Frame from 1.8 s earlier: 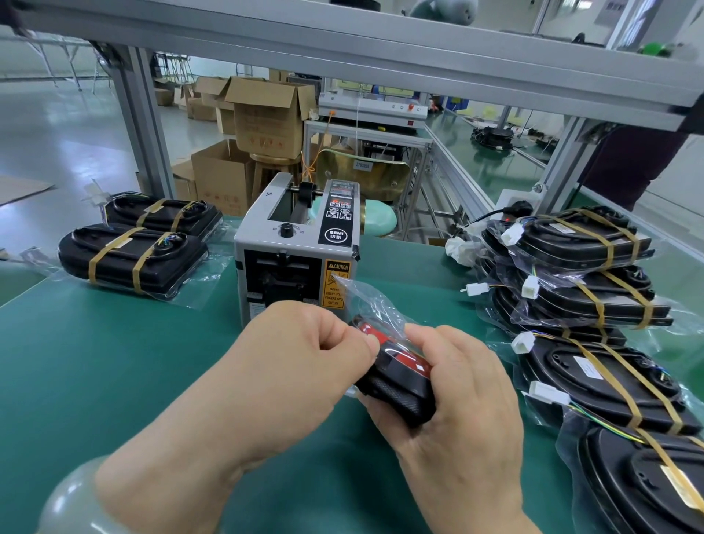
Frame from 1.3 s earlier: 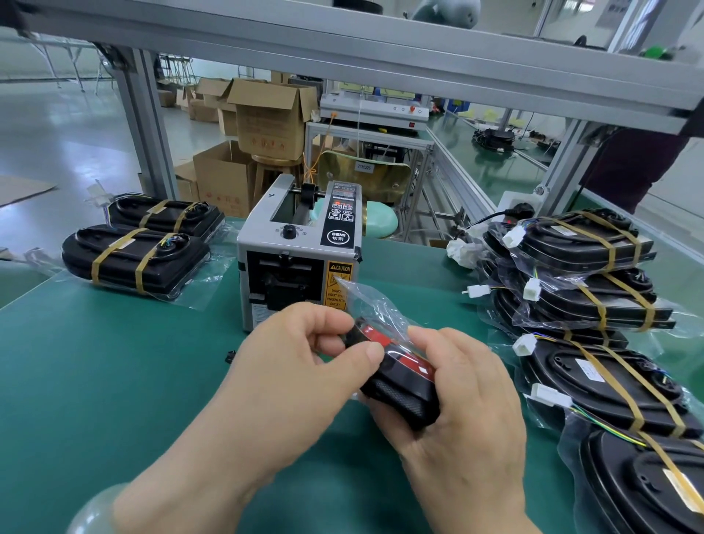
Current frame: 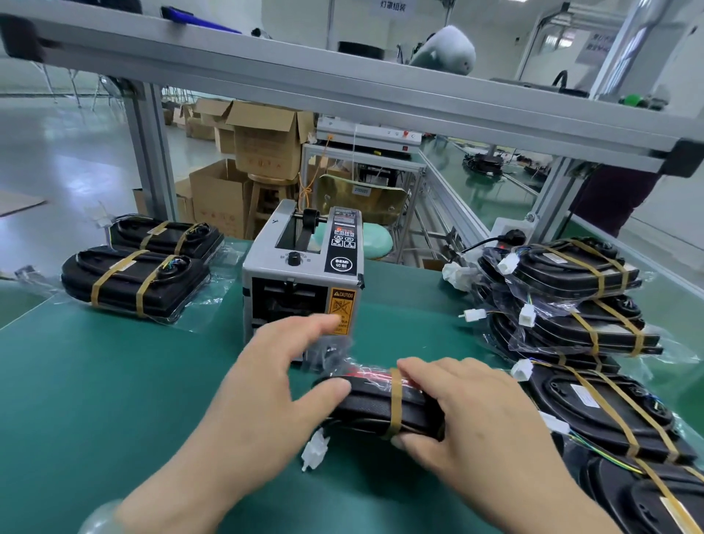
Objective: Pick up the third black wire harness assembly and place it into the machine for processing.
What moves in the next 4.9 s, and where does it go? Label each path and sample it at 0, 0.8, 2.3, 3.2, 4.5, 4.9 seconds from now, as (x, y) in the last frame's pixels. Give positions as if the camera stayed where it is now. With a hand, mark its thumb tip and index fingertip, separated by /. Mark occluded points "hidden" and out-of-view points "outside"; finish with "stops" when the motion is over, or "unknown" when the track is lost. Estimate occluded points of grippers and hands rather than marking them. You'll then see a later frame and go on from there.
black wire harness assembly with yellow bands: (387, 403) (374, 408) (368, 426) stops
left hand: (348, 384)/(356, 333) (291, 313)/(292, 323) (332, 390)/(337, 399) (340, 396)/(350, 408) (340, 396)/(356, 404) (340, 394)/(355, 412)
right hand: (397, 459)/(405, 395) (391, 485)/(372, 376) (388, 515)/(362, 403) (388, 514)/(363, 402) stops

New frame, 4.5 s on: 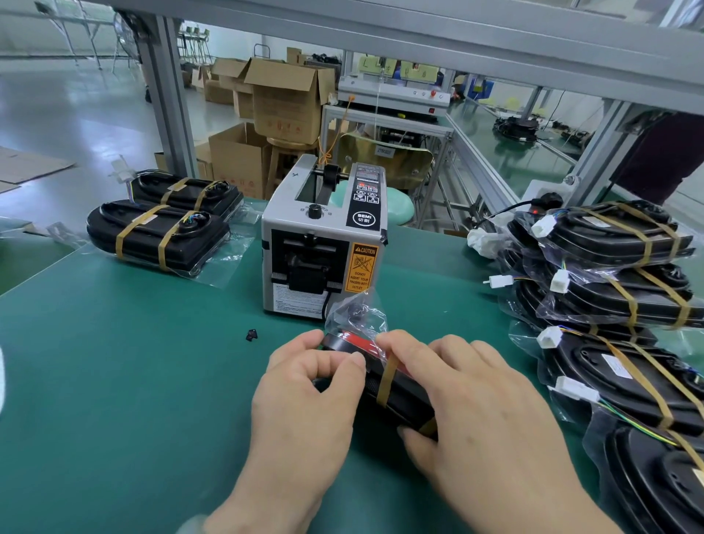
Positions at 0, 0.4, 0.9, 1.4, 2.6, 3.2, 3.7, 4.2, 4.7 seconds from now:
black wire harness assembly with yellow bands: (387, 383) (387, 381) (388, 379) (399, 363) (459, 348) (453, 351) (454, 357) (467, 376) (473, 387)
left hand: (359, 350)/(376, 358) (359, 348)/(374, 367) (367, 344)/(346, 344) (351, 307)/(361, 312) (325, 275)/(332, 275) (305, 248)/(307, 260) (320, 275)/(320, 290) (449, 327)/(448, 347) (460, 351)/(456, 368)
right hand: (405, 464)/(382, 354) (406, 465)/(383, 353) (407, 470)/(383, 358) (399, 396)/(393, 299) (449, 404)/(489, 311) (427, 404)/(474, 315) (427, 415)/(470, 326) (424, 428)/(476, 333) (427, 429)/(476, 339)

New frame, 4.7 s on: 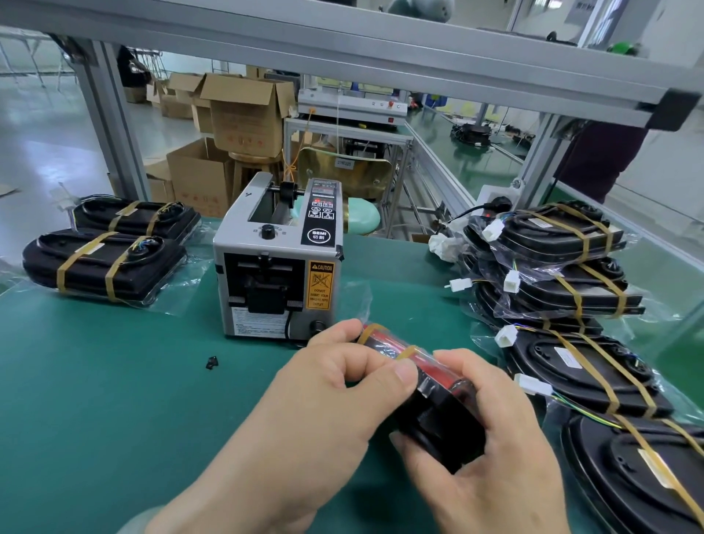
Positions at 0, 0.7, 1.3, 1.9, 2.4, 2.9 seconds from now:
black wire harness assembly with yellow bands: (427, 399) (430, 402) (425, 400) (400, 407) (381, 386) (367, 333)
left hand: (409, 366)/(411, 380) (421, 377)/(423, 385) (451, 370)/(406, 354) (396, 344)/(357, 276) (271, 286)/(261, 263) (311, 406)/(324, 320)
right hand: (389, 444)/(426, 351) (391, 447)/(425, 357) (384, 451)/(423, 355) (414, 492)/(423, 365) (460, 438)/(466, 345) (446, 358)/(412, 312)

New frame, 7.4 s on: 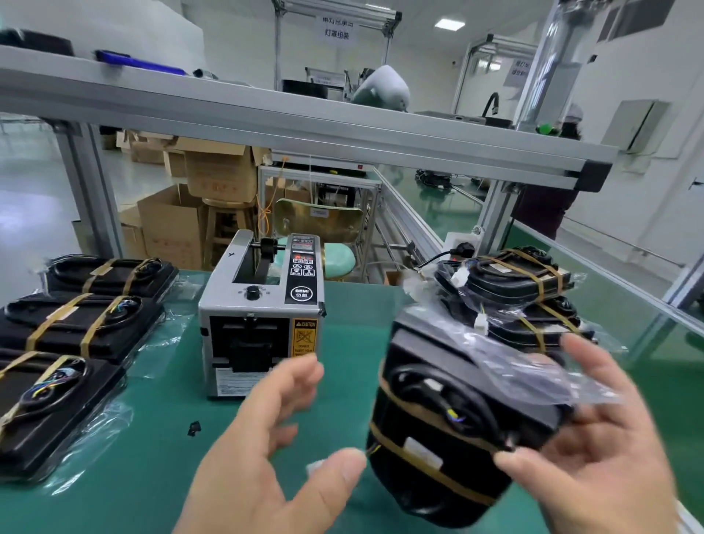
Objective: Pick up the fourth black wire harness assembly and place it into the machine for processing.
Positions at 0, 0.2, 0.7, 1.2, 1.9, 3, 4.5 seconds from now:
black wire harness assembly with yellow bands: hidden hidden (374, 440) (368, 444) (414, 402) (418, 403) (417, 410)

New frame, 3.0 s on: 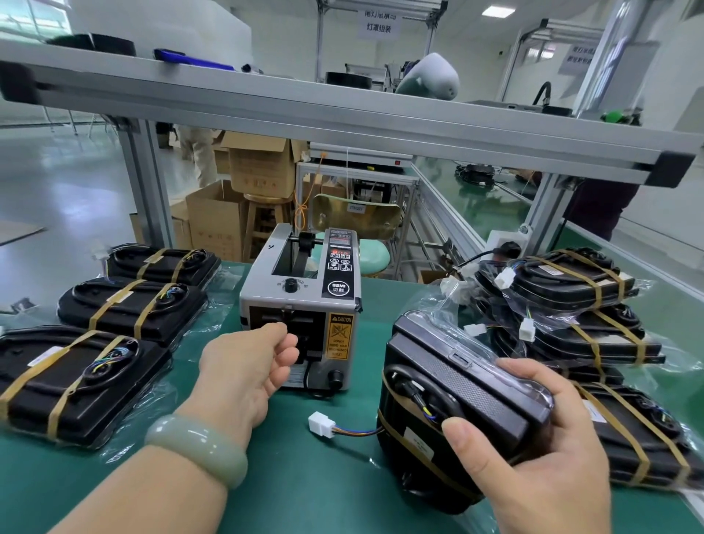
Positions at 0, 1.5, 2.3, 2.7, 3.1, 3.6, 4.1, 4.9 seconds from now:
black wire harness assembly with yellow bands: (460, 410) (459, 417) (465, 415) (466, 416) (435, 428) (424, 439) (426, 440) (430, 439)
left hand: (283, 324)/(286, 329) (226, 320)/(228, 304) (281, 326)/(283, 334) (305, 344)/(305, 367) (374, 377)/(363, 405) (405, 417)/(409, 440) (405, 422)/(415, 441) (437, 445)/(367, 354)
right hand: (437, 444)/(490, 373) (441, 454)/(492, 388) (441, 455)/(500, 387) (443, 462)/(504, 391) (401, 490)/(448, 406) (393, 494)/(434, 420) (391, 493)/(438, 413) (395, 492)/(446, 416)

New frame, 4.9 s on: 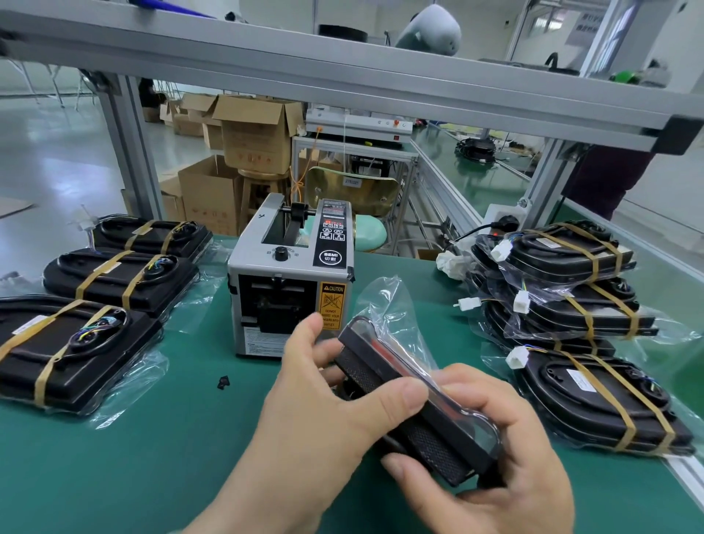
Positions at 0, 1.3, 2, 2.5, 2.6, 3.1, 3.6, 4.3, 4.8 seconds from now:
black wire harness assembly with yellow bands: (418, 403) (380, 411) (355, 423) (351, 425) (351, 426) (348, 430) (346, 411) stops
left hand: (425, 408)/(357, 322) (328, 368)/(328, 300) (321, 352)/(336, 352) (274, 303)/(281, 311) (273, 298)/(279, 308) (269, 294)/(272, 300) (281, 340)/(279, 364) (303, 359)/(315, 377) (309, 361)/(311, 387)
right hand: (381, 454)/(434, 379) (377, 438)/(377, 371) (343, 473)/(329, 349) (341, 476)/(330, 364) (340, 475)/(331, 366) (336, 478)/(331, 366) (339, 454)/(346, 350) (341, 457)/(342, 358) (341, 457)/(345, 356)

